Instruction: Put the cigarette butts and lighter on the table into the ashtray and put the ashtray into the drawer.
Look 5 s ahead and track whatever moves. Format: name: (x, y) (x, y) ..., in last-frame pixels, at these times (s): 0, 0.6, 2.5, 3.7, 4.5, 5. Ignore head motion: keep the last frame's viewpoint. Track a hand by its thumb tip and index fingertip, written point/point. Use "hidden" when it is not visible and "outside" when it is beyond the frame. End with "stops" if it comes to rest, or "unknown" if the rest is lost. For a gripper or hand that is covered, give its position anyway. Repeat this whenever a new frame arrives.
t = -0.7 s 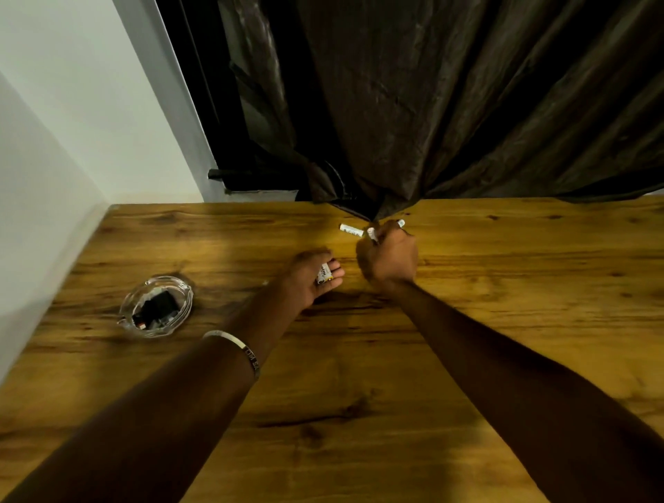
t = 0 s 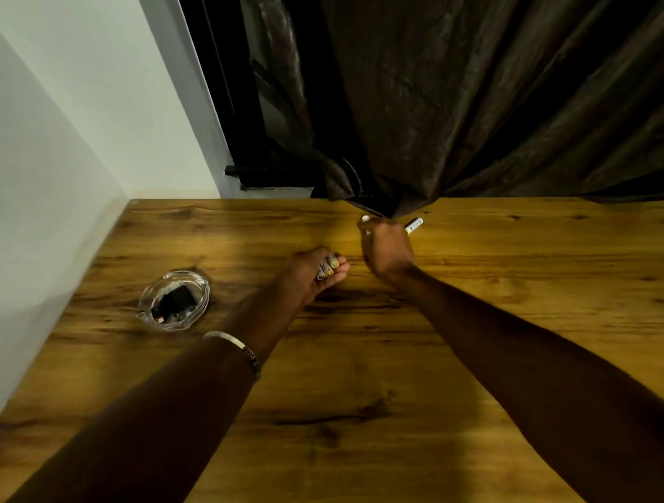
glass ashtray: (174, 300) (174, 300) (174, 300) (176, 302) (176, 304) (185, 325)
bunch of white cigarette butts: (328, 268) (318, 269) (179, 288) (175, 299) (171, 304) (177, 324)
left hand: (330, 248)/(339, 255) (322, 247)/(327, 249) (158, 297)/(163, 280) (156, 310)/(152, 267) (183, 340)/(151, 271) (192, 364)/(151, 279)
right hand: (370, 233)/(360, 233) (332, 266)/(325, 259) (170, 314)/(165, 271) (183, 320)/(189, 261) (172, 338)/(184, 271) (181, 372)/(204, 284)

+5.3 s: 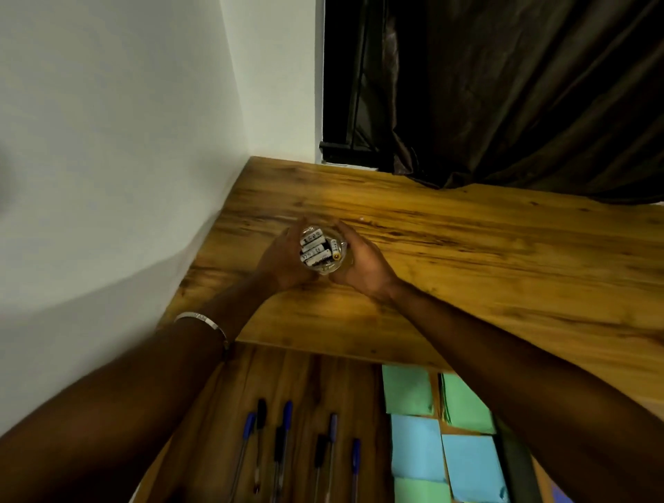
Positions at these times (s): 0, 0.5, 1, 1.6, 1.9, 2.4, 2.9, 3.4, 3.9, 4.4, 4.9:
glass ashtray: (323, 250) (336, 349) (343, 408) (344, 389) (344, 383) (342, 385) (343, 391) (343, 391) (343, 391) (343, 391) hidden
wooden drawer: (337, 436) (337, 436) (337, 436) (337, 436) (337, 436) (337, 436) (337, 436) (337, 436) (337, 436) (343, 415) (346, 379)
bunch of white cigarette butts: (319, 249) (331, 349) (339, 407) (342, 387) (342, 382) (340, 384) (341, 392) (341, 392) (341, 392) (341, 392) hidden
left hand: (322, 280)/(307, 219) (340, 393)/(321, 320) (354, 430)/(332, 402) (338, 401)/(333, 387) (342, 394)/(334, 379) (341, 397)/(333, 381) (341, 426)/(329, 405) outside/(333, 492) outside outside (290, 425)/(319, 423)
right hand: (327, 275)/(338, 223) (333, 394)/(348, 322) (343, 437)/(360, 409) (339, 407)/(359, 388) (332, 403)/(356, 377) (332, 408)/(354, 377) (354, 445)/(371, 402) outside outside outside (414, 485)/(399, 475)

